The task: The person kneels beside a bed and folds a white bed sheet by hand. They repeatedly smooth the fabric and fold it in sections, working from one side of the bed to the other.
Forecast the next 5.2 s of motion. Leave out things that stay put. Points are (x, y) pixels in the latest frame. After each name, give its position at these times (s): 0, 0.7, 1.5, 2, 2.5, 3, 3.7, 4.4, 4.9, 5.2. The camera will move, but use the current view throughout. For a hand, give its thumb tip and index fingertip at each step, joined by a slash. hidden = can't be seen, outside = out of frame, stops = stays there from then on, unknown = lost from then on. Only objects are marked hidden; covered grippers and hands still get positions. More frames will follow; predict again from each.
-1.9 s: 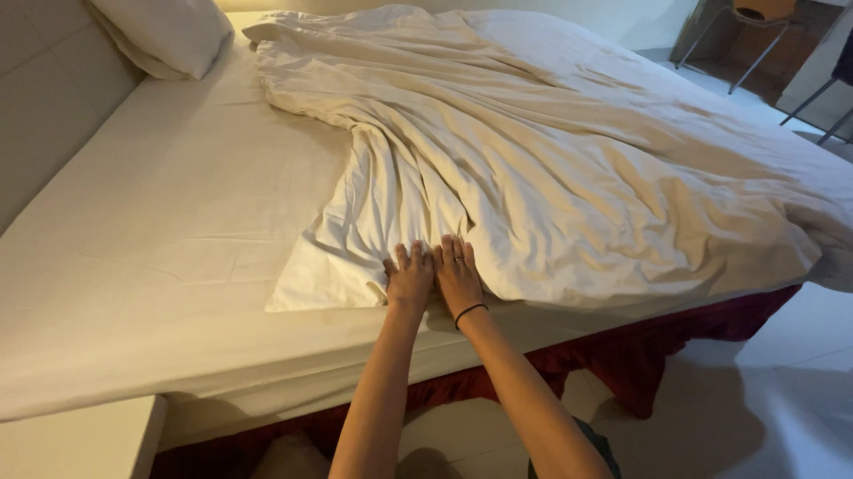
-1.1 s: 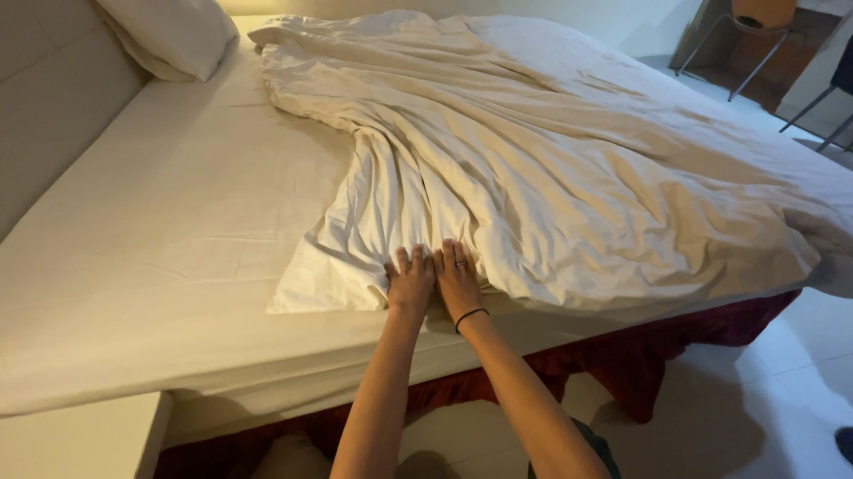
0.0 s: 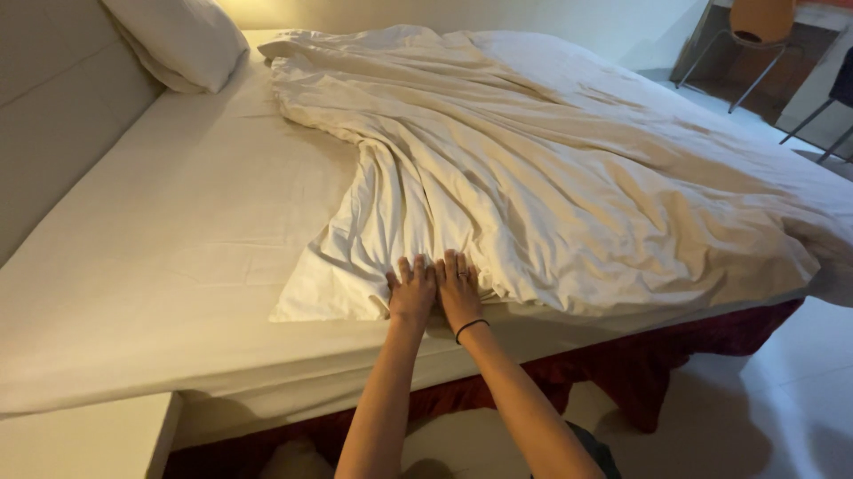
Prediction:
white bed sheet: (530, 170) (530, 171) (528, 180) (530, 187) (537, 191) (538, 193) (536, 188) (534, 190) (521, 189) (512, 192)
left hand: (427, 285)/(430, 265) (426, 287)/(426, 270) (412, 307)/(416, 285) (410, 324)/(413, 301) (414, 332)/(417, 309) (412, 336)/(415, 312) (409, 338)/(412, 314) (389, 366)/(386, 281) (357, 294)/(332, 242) (350, 269)/(321, 234)
right hand: (443, 281)/(440, 259) (441, 287)/(439, 264) (428, 307)/(429, 280) (426, 322)/(428, 291) (430, 328)/(432, 299) (426, 334)/(430, 302) (426, 335)/(427, 303) (382, 345)/(393, 281) (365, 336)/(360, 266) (353, 336)/(361, 251)

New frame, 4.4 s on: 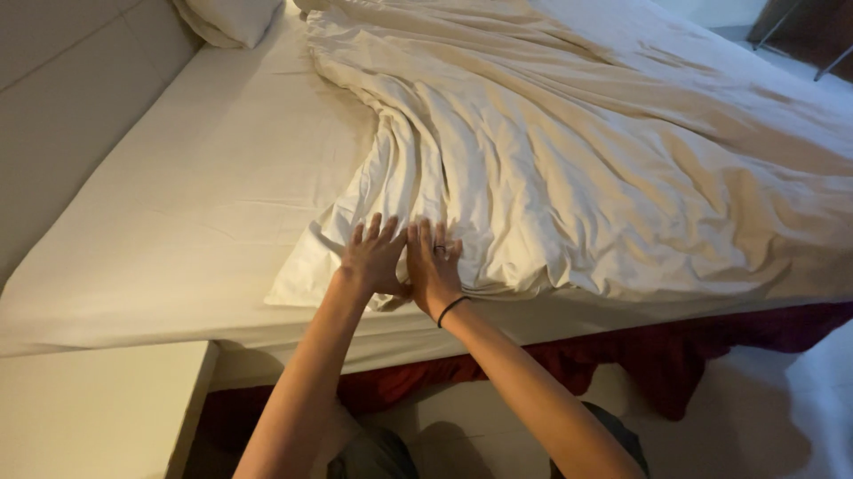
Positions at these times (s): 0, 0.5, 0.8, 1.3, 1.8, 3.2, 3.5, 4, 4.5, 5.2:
white bed sheet: (557, 140) (550, 140) (544, 143) (537, 143) (540, 147) (542, 134) (538, 136) (536, 137) (538, 95) (538, 95)
left hand: (407, 301)/(408, 224) (381, 235)/(360, 186) (376, 212)/(351, 178) (380, 195)/(353, 166) (388, 191)/(358, 162) (362, 180)/(373, 150) (359, 178)/(378, 145) (362, 176)/(371, 126) (371, 115)/(360, 55) outside
right hand: (403, 284)/(415, 224) (388, 275)/(386, 210) (376, 272)/(387, 196) (393, 207)/(412, 163) (392, 203)/(411, 164) (373, 202)/(404, 170) (366, 196)/(397, 162) (361, 176)/(393, 139) (370, 114)/(401, 73) (377, 3)/outside

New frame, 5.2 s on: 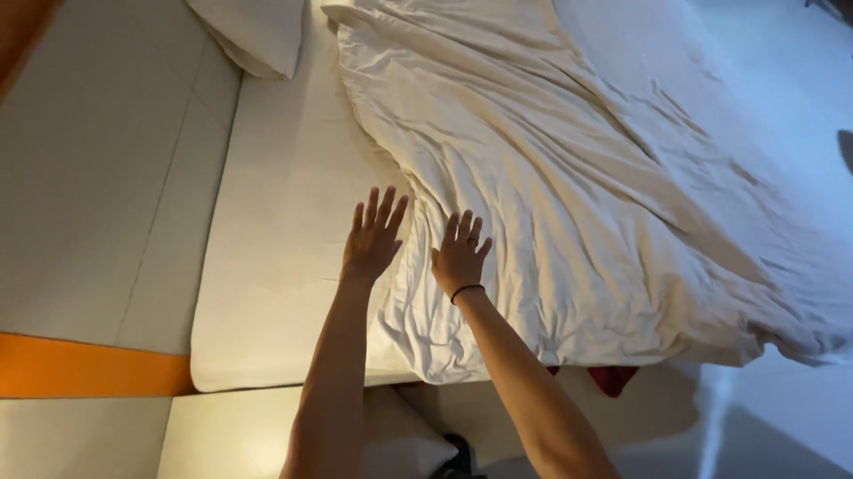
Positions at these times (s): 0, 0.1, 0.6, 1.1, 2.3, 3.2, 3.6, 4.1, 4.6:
left hand: (400, 243)/(404, 196) (396, 241)/(401, 197) (372, 244)/(376, 208) (363, 254)/(363, 210) (398, 254)/(415, 229) (407, 254)/(425, 226) (401, 252)/(421, 225) (404, 253)/(426, 228) (425, 253)/(439, 234)
right hand: (434, 251)/(456, 214) (437, 252)/(456, 217) (439, 266)/(457, 232) (427, 267)/(450, 230) (420, 280)/(448, 252) stops

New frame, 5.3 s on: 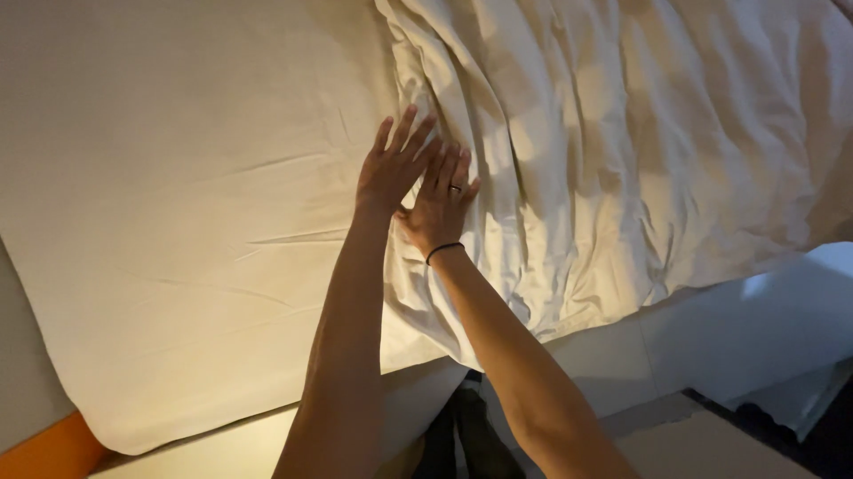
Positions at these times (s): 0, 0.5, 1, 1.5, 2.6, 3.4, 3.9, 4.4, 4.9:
white bed sheet: (613, 130) (603, 130) (601, 127) (601, 134) (595, 133) (593, 145) (589, 138) (589, 133) (578, 139)
left hand: (423, 158)/(433, 136) (428, 167)/(436, 138) (423, 174)/(427, 155) (426, 171)/(423, 151) (422, 181)/(421, 164) (409, 180)/(429, 135) (425, 162)/(442, 139) (427, 165)/(435, 142) (424, 172)/(432, 148)
right hand: (389, 209)/(442, 148) (389, 210)/(441, 152) (408, 208)/(440, 161) (405, 213)/(442, 164) (408, 212)/(434, 168) (411, 207)/(444, 157) (402, 207)/(449, 142) (406, 201)/(447, 148) (413, 210)/(444, 153)

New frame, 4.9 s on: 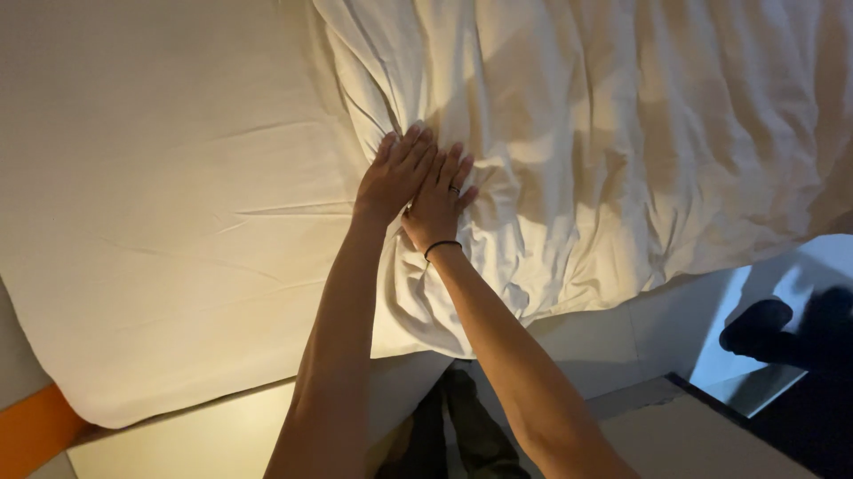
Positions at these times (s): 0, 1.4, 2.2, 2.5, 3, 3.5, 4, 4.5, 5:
left hand: (423, 169)/(431, 145) (419, 197)/(432, 172) (420, 201)/(430, 178) (419, 204)/(430, 177) (416, 209)/(428, 183) (417, 211)/(430, 186) (416, 215)/(431, 187) (396, 226)/(411, 201) (388, 237)/(401, 211)
right hand: (410, 207)/(443, 151) (408, 234)/(438, 178) (414, 233)/(437, 180) (415, 237)/(437, 180) (411, 244)/(433, 186) (411, 247)/(434, 190) (410, 245)/(432, 191) (388, 261)/(412, 205) (372, 280)/(400, 222)

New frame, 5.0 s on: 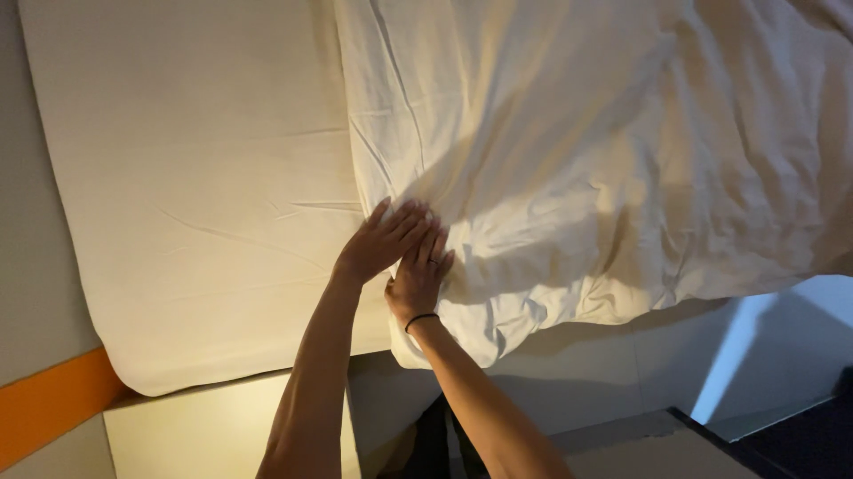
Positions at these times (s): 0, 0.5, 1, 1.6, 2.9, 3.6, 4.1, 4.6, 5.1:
white bed sheet: (593, 152) (587, 145) (576, 142) (586, 146) (569, 159) (601, 154) (621, 153) stops
left hand: (411, 238)/(426, 215) (418, 257)/(443, 238) (427, 255)/(441, 233) (420, 259)/(435, 238) (396, 284)/(413, 262) (392, 287)/(411, 264) (457, 269)/(475, 245) (589, 323)/(609, 261) (603, 283)/(626, 252)
right hand: (392, 279)/(424, 225) (406, 283)/(432, 242) (407, 285)/(435, 239) (404, 290)/(429, 244) (381, 314)/(402, 268) (371, 326)/(403, 277) (488, 301)/(501, 256) (601, 306)/(630, 261) (608, 297)/(627, 258)

